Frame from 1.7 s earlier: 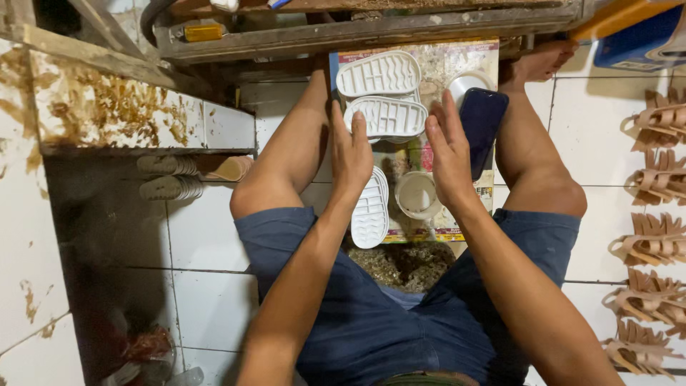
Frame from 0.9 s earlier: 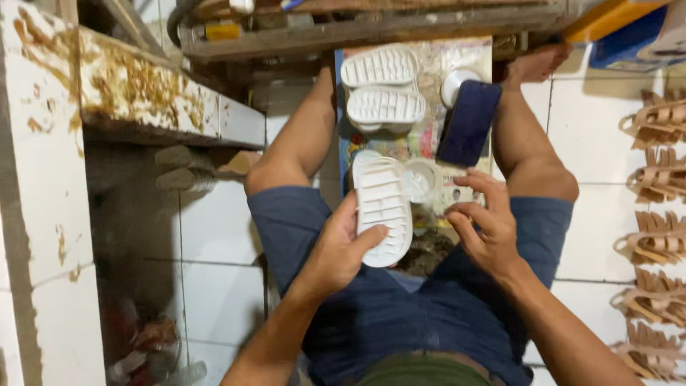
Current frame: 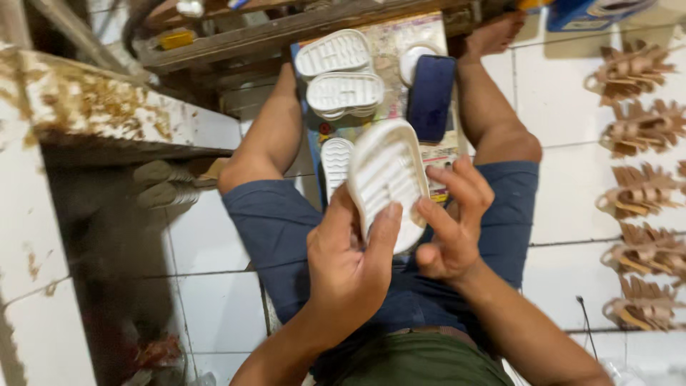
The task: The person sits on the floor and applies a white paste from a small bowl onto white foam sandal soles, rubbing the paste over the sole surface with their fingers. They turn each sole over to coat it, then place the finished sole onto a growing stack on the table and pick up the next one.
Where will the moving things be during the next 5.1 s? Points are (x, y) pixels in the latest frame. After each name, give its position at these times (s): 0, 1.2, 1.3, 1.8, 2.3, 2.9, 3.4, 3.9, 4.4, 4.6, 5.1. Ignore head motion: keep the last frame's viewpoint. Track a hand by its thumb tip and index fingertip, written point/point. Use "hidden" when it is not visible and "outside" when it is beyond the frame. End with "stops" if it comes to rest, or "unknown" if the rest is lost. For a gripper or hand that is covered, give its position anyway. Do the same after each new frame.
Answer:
white foam sandal sole: (388, 184) (380, 245) (377, 238) (405, 210) (369, 171) (373, 187) (372, 193) (387, 225) (367, 219) (340, 185) (334, 80)
left hand: (397, 209)/(387, 168) (375, 265)/(382, 204) (378, 262)/(385, 197) (395, 234)/(398, 172) (375, 207)/(353, 150) (351, 189)/(369, 152) (347, 182)/(370, 147) (362, 230)/(375, 189) (338, 204)/(370, 187) (303, 182)/(343, 157) (339, 159)/(310, 130)
right hand: (417, 255)/(417, 201) (431, 282)/(413, 212) (436, 328)/(402, 245) (420, 279)/(422, 214) (384, 307)/(388, 243) (371, 273)/(381, 195) (363, 297)/(365, 224) (407, 254)/(399, 179) (361, 300)/(359, 231) (368, 277)/(377, 211) (334, 119)/(390, 63)

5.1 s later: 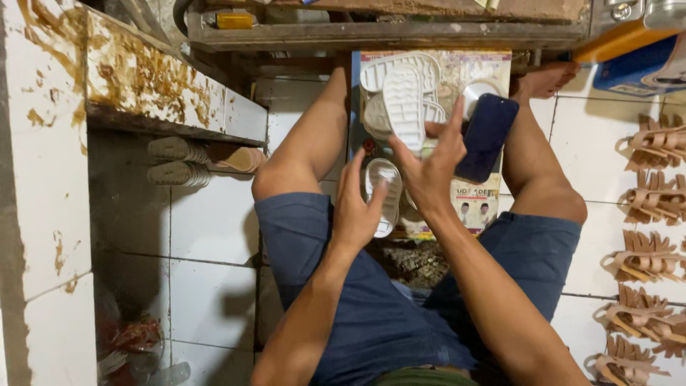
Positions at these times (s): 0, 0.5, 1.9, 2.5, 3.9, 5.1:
white foam sandal sole: (403, 105) (387, 95) stops
white foam sandal sole: (384, 196) (387, 194) (450, 239) (413, 217) (443, 296) (443, 269)
left hand: (387, 184)/(361, 148) (384, 201)/(378, 170) (447, 272)/(433, 215) (423, 252)/(387, 198) (443, 312)/(445, 251) (406, 248)/(442, 227)
right hand: (390, 143)/(465, 101) (411, 195)/(430, 162) (419, 347)/(436, 283) (439, 352)/(433, 280) outside/(476, 295) (434, 349)/(428, 275)

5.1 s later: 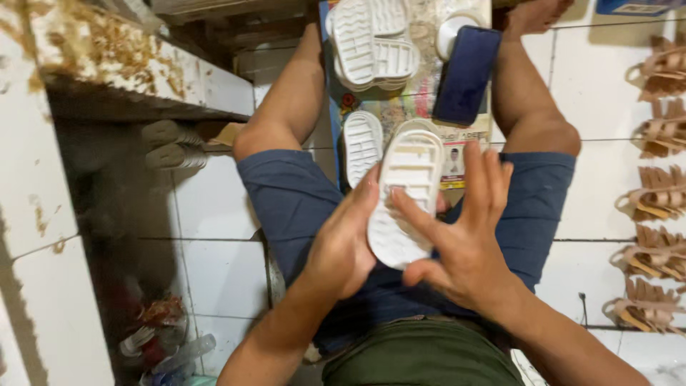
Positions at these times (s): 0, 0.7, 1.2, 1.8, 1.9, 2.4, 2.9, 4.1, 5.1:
white foam sandal sole: (406, 198) (396, 202) (413, 207) (395, 177) (406, 164) (400, 24) (396, 31) stops
white foam sandal sole: (363, 145) (363, 145) (363, 145) (363, 145) (363, 145) (363, 145) (366, 148) (415, 183) (329, 189)
left hand: (364, 180)/(407, 160) (379, 181)/(402, 152) (391, 208)/(397, 159) (363, 172)/(384, 139) (379, 161)/(390, 124) (370, 123)/(352, 95) (370, 158)/(359, 131) (411, 210)/(404, 161) (322, 176)/(332, 148)
right hand: (404, 280)/(399, 212) (388, 251)/(396, 171) (420, 264)/(433, 185) (389, 248)/(422, 173) (396, 225)/(443, 157) (385, 76)/(450, 11) (397, 156)/(405, 120) (440, 270)/(432, 201) (414, 171)/(423, 145)

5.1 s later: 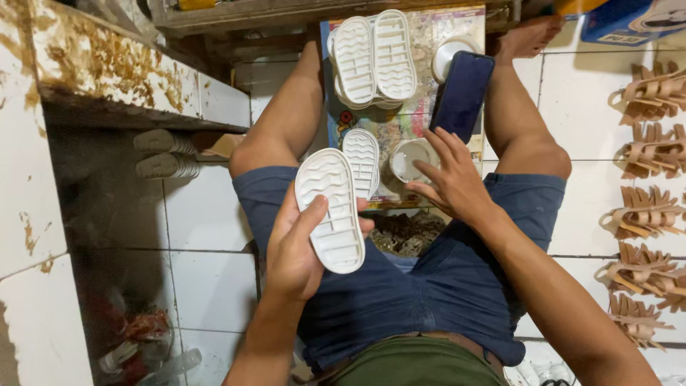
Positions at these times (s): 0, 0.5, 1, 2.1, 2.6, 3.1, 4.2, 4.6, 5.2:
white foam sandal sole: (330, 210) (406, 245) (436, 227) (407, 192) (411, 214) (417, 234) (374, 32) stops
white foam sandal sole: (361, 161) (361, 161) (361, 161) (361, 161) (361, 161) (361, 161) (361, 161) (361, 161) (382, 184)
left hand: (323, 197)/(333, 169) (401, 270)/(412, 205) (429, 252)/(436, 187) (373, 194)/(401, 161) (380, 196)/(408, 164) (388, 242)/(406, 199) outside (360, 155)/(340, 117) (384, 204)/(386, 167)
right hand: (410, 189)/(419, 163) (456, 300)/(440, 223) (455, 307)/(448, 233) (393, 293)/(403, 215) (387, 292)/(401, 213) (429, 274)/(427, 194) (401, 16)/outside (405, 178)/(407, 148) (438, 208)/(440, 187)

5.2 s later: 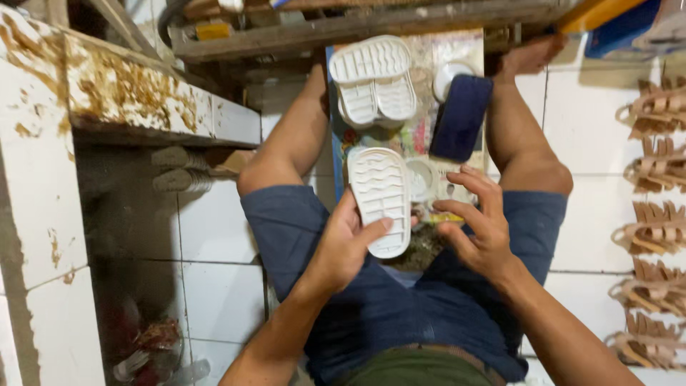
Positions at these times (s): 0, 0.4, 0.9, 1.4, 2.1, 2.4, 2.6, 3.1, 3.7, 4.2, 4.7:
white foam sandal sole: (381, 202) (414, 248) (467, 203) (344, 213) (435, 265) (437, 234) (393, 200) (415, 239) (395, 220) (396, 230) (400, 244)
left hand: (382, 221)/(385, 185) (417, 267)/(417, 214) (419, 232)/(423, 192) (340, 210)/(340, 181) (429, 276)/(429, 225) (422, 252)/(413, 201) (406, 225)/(384, 188) (363, 223)/(409, 200) (377, 214)/(397, 184) (368, 226)/(387, 184) (369, 230)/(400, 203)
right hand: (435, 225)/(438, 205) (467, 372)/(440, 285) (402, 317)/(392, 253) (415, 206)/(423, 181) (463, 311)/(453, 233) (463, 336)/(452, 261) (413, 305)/(418, 245) (412, 313)/(406, 248) (387, 308)/(388, 236) (401, 310)/(412, 238) (424, 282)/(420, 219)

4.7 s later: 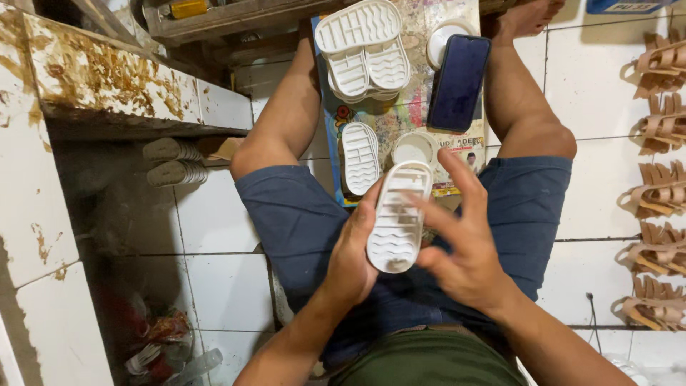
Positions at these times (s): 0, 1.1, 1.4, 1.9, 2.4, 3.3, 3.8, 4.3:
white foam sandal sole: (400, 217) (369, 69) stops
white foam sandal sole: (360, 158) (360, 158) (360, 158) (386, 193) (437, 220) (293, 164) (393, 223) (422, 216)
left hand: (367, 204)/(398, 176) (337, 84)/(306, 70) (365, 167)/(345, 125) (383, 210)/(385, 176) (431, 236)/(432, 189) (283, 158)/(281, 136) (392, 248)/(396, 185) (419, 243)/(426, 180)
right hand: (426, 253)/(419, 188) (420, 84)/(441, 47) (404, 180)/(408, 149) (445, 211)/(443, 185) (470, 270)/(459, 194) (406, 177)/(411, 145) (457, 250)/(449, 202) (462, 282)/(454, 212)

